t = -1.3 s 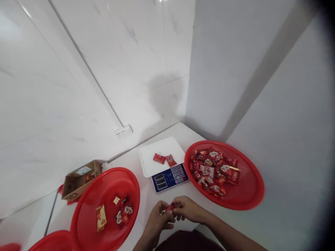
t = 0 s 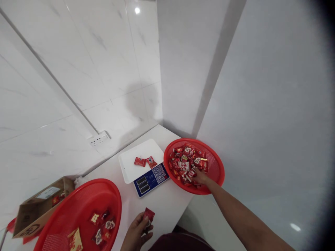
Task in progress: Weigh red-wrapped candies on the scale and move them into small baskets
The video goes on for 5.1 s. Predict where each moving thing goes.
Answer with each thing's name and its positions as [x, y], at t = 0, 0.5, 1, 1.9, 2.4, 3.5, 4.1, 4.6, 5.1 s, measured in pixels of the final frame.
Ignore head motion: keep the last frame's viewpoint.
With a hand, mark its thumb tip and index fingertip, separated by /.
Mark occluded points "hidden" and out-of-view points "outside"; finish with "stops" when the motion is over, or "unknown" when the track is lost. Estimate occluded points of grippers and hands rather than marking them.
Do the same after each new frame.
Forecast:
dark red candy with white emblem: [149, 215] [147, 218] [146, 218] [146, 218] [153, 219] [144, 165] stops
red and gold candy packet: hidden hidden [201, 166] [142, 155] stops
small red candy with white label: hidden hidden hidden hidden hidden hidden hidden [192, 175] [167, 194]
left hand: [148, 214]/[150, 214] [147, 216]/[148, 217] [146, 216]/[147, 217] [145, 217]/[145, 217] [154, 217]/[150, 220] [146, 217]/[145, 216] [150, 217]/[150, 217] [151, 216]/[151, 216] [153, 206]/[154, 206]
right hand: [192, 179]/[191, 169] [197, 170]/[196, 163] [200, 166]/[198, 162] [155, 167]/[154, 163] [153, 218]/[156, 221] [175, 174]/[173, 173] unknown

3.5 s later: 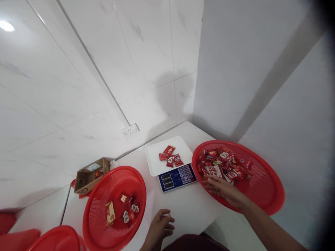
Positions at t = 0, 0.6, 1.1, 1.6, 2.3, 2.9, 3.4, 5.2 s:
small red candy with white label: hidden hidden [228, 184] [196, 198] [180, 199] [160, 165] stops
left hand: [171, 214]/[170, 212] [176, 215]/[174, 214] [176, 214]/[176, 213] [181, 207]/[181, 206] [178, 196]/[179, 199] [165, 190]/[167, 191] [156, 215]/[158, 215] unknown

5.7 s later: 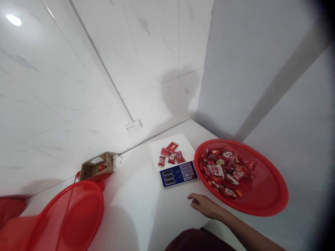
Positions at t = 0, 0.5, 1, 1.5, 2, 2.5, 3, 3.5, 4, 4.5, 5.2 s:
red plastic basket: [72, 224] [96, 212] [122, 199] [122, 198] [124, 196] [125, 190] stops
plain red candy packet: [165, 152] [165, 152] [165, 152] [165, 152] [165, 152] [165, 152] [165, 152] [165, 152] [166, 152] [171, 154] [175, 191]
red candy packet with blue logo: [180, 157] [180, 157] [178, 156] [183, 153] [125, 205] stops
dark red candy with white emblem: [172, 158] [172, 158] [172, 158] [172, 158] [172, 158] [174, 158] [137, 194] stops
red and gold candy packet: [172, 147] [172, 147] [172, 147] [172, 147] [172, 147] [172, 147] [172, 147] [172, 147] [172, 147] [163, 157] [156, 193]
small red candy with white label: [162, 161] [162, 161] [162, 161] [162, 161] [162, 161] [162, 161] [161, 161] [149, 166] [134, 173] stops
right hand: [192, 204]/[187, 199] [190, 202]/[185, 199] [178, 162]/[175, 156] [181, 155]/[181, 147] [169, 164]/[165, 159] [176, 157]/[174, 157] [158, 161]/[158, 151] [167, 154]/[165, 152] [165, 157]/[164, 149] [168, 154]/[166, 149] [171, 188]/[169, 186]

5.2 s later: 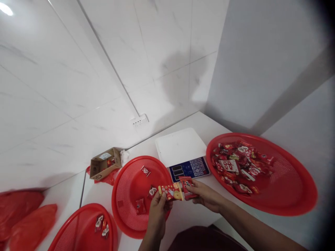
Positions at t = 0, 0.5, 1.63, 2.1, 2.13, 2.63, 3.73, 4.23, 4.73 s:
plain red candy packet: [188, 188] hidden [148, 171] stops
red and gold candy packet: [171, 192] [137, 181] stops
red candy with white dots: hidden hidden hidden hidden hidden hidden [202, 180] [202, 179] [198, 190]
dark red candy with white emblem: hidden hidden hidden hidden hidden hidden [193, 190] [190, 189] [199, 200]
left hand: [168, 192]/[169, 190] [155, 191]/[159, 187] [162, 202]/[165, 193] [174, 201]/[176, 192] [173, 201]/[176, 192] [183, 197]/[185, 190] [193, 191]/[191, 186] [184, 183]/[191, 183] [196, 187]/[205, 193]
right hand: [186, 186]/[183, 183] [180, 198]/[175, 187] [251, 192]/[246, 176] [248, 180]/[242, 170] [249, 178]/[244, 169] unknown

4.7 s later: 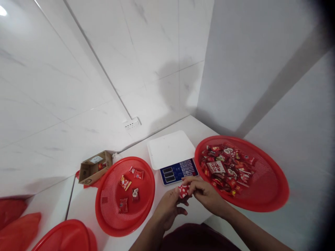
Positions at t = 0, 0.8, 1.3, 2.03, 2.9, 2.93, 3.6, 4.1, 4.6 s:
red candy with white dots: [184, 190] [184, 193] [178, 147] stops
dark red candy with white emblem: [183, 199] [176, 200] [173, 200] [178, 201] [171, 151] stops
left hand: [179, 187]/[188, 192] [184, 194]/[187, 200] [176, 200]/[170, 187] [178, 199]/[174, 194] [168, 203]/[166, 198] [169, 203]/[166, 198] [175, 201]/[173, 198] [172, 201]/[171, 199] [185, 199]/[184, 195]
right hand: [191, 192]/[189, 196] [187, 185]/[190, 190] [180, 165]/[179, 165] [180, 198]/[182, 198] [190, 162]/[189, 157] [195, 163]/[194, 157] unknown

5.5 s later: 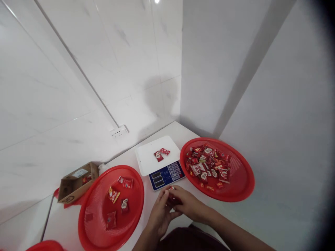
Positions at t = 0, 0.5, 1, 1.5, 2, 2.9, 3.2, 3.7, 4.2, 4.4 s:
small orange-red candy: hidden [170, 193] [172, 179] [152, 160] stops
small red candy packet: hidden [166, 191] [162, 192] [161, 192] [165, 188] [163, 158] stops
red candy with gold patch: hidden hidden [163, 199] [163, 203] [166, 207] [168, 202] [162, 168] [158, 160] stops
red candy with gold print: [171, 200] [165, 200] [160, 203] [159, 207] [164, 211] [163, 207] [160, 208] [165, 212] [169, 208] [169, 205]
left hand: [168, 190]/[170, 185] [160, 188]/[164, 184] [156, 191]/[158, 187] [157, 194]/[158, 189] [163, 197]/[158, 188] [164, 200]/[163, 197] [162, 203]/[161, 201] [171, 216]/[166, 208] [168, 207]/[170, 214] [167, 203]/[170, 212]
right hand: [176, 207]/[163, 194] [170, 193]/[165, 182] [174, 177]/[174, 176] [160, 185]/[158, 184] [166, 184]/[167, 183] [168, 203]/[166, 199] [164, 170]/[164, 167] [166, 210]/[165, 209] [165, 201]/[172, 206] [164, 197]/[172, 204]

